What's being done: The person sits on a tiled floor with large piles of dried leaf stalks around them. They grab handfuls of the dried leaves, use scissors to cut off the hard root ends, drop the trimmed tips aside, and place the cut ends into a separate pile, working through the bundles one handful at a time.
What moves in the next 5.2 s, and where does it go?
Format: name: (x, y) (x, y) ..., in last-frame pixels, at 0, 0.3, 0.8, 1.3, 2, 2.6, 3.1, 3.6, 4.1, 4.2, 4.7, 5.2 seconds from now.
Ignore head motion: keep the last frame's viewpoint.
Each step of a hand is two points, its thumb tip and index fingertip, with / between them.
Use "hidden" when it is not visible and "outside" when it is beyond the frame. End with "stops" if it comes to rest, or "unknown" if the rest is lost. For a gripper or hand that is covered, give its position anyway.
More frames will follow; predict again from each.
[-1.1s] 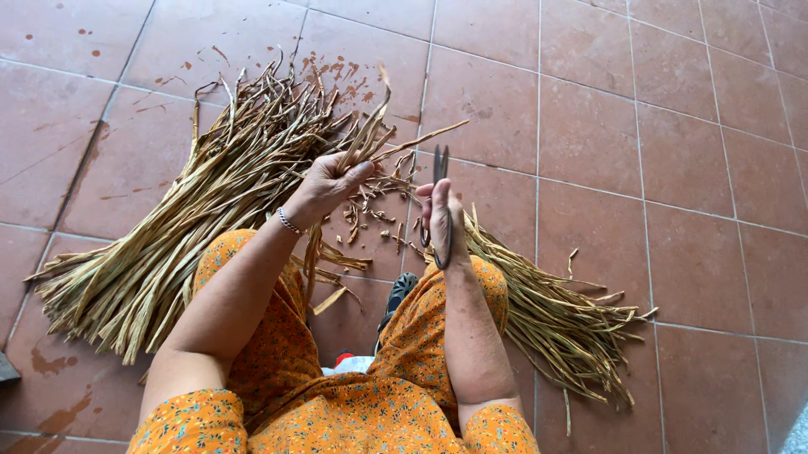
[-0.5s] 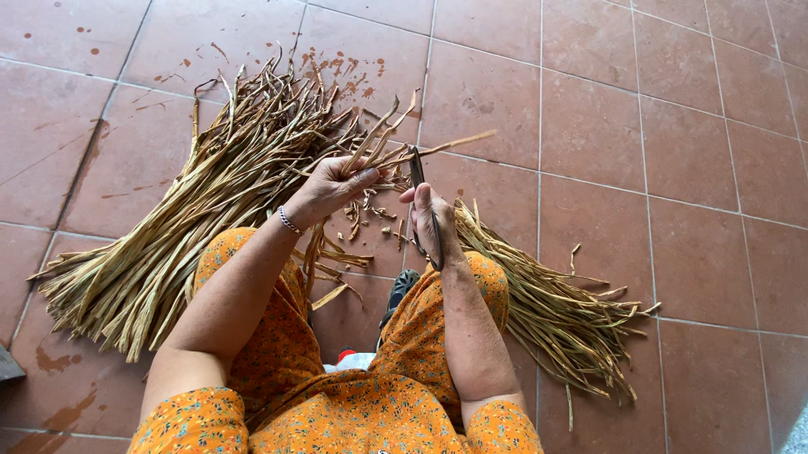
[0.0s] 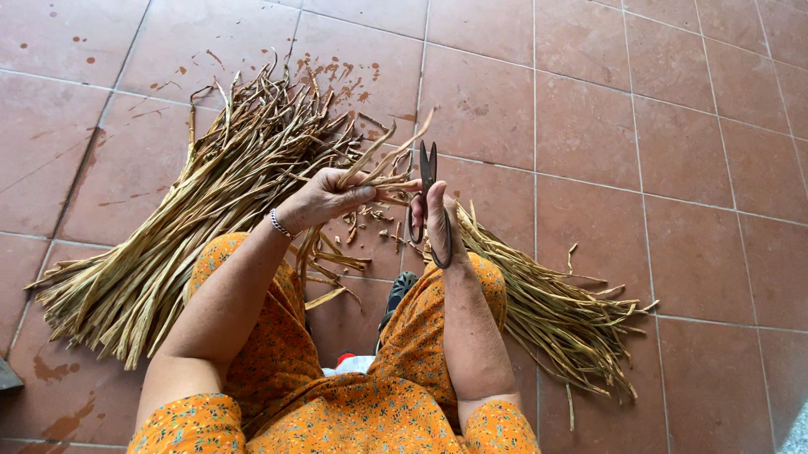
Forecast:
dark metal scissors: (429, 198) (435, 199) (454, 200) (436, 203) (447, 198) (411, 208) (471, 191) (416, 240) (394, 285) (391, 287) (401, 293) (464, 208)
handful of dried leaf stalks: (336, 194) (331, 204) (313, 179) (307, 173) (323, 176) (396, 181) (445, 174) (371, 198) (323, 145) (324, 145) (330, 140) (386, 189)
left hand: (371, 193)/(379, 200) (371, 205)/(379, 211) (347, 163)/(354, 156) (334, 155)/(339, 151) (329, 133)/(359, 142) (396, 187)/(403, 155) (391, 209)/(398, 242) (357, 133)/(369, 139) (305, 93)/(320, 106) (309, 93)/(321, 105) (334, 109)/(337, 114) (397, 188)/(403, 190)
right hand: (445, 185)/(408, 191) (450, 187)/(412, 196) (478, 189)/(433, 197) (439, 188)/(417, 192) (435, 187)/(423, 194) (390, 186)/(395, 179) (460, 165)/(451, 165) (393, 226)/(395, 232) (387, 285)/(391, 280) (387, 288)/(392, 284) (402, 315)/(396, 280) (446, 203)/(443, 188)

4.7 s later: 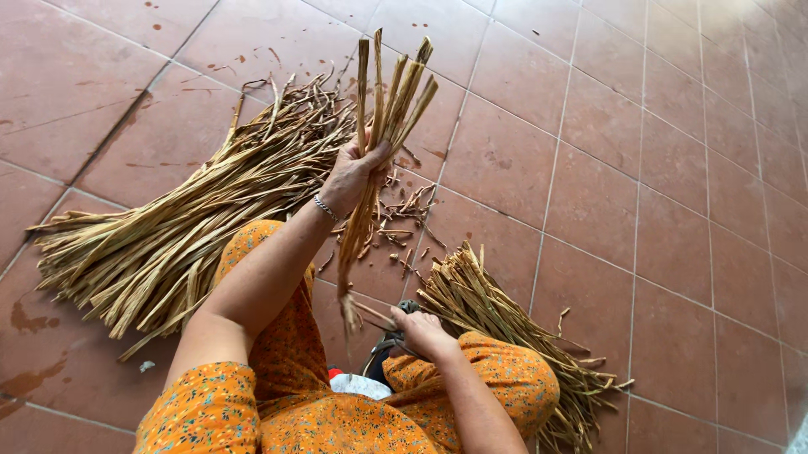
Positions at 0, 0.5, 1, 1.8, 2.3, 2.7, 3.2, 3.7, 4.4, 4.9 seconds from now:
dark metal scissors: (395, 328) (484, 262) (501, 274) (486, 268) (499, 270) (496, 269) (484, 267) (472, 263) (474, 266) (448, 260)
handful of dried leaf stalks: (374, 170) (416, 229) (423, 255) (427, 255) (427, 267) (429, 270) (426, 274) (420, 258) (400, 232) (403, 235)
left hand: (386, 144)/(387, 149) (428, 230)/(431, 233) (423, 256)/(429, 259) (430, 259)/(441, 251) (427, 263)/(431, 273) (433, 272)/(441, 277) (435, 281)/(428, 282) (446, 267)/(444, 268) (426, 237)/(422, 227) (425, 228)/(424, 219)
right hand: (393, 350)/(393, 313) (469, 254)/(466, 238) (487, 253)/(487, 253) (466, 248)/(472, 239) (481, 252)/(476, 244) (471, 254)/(472, 247) (455, 250)/(463, 247) (451, 253)/(455, 243) (472, 258)/(464, 241) (442, 248)/(449, 245)

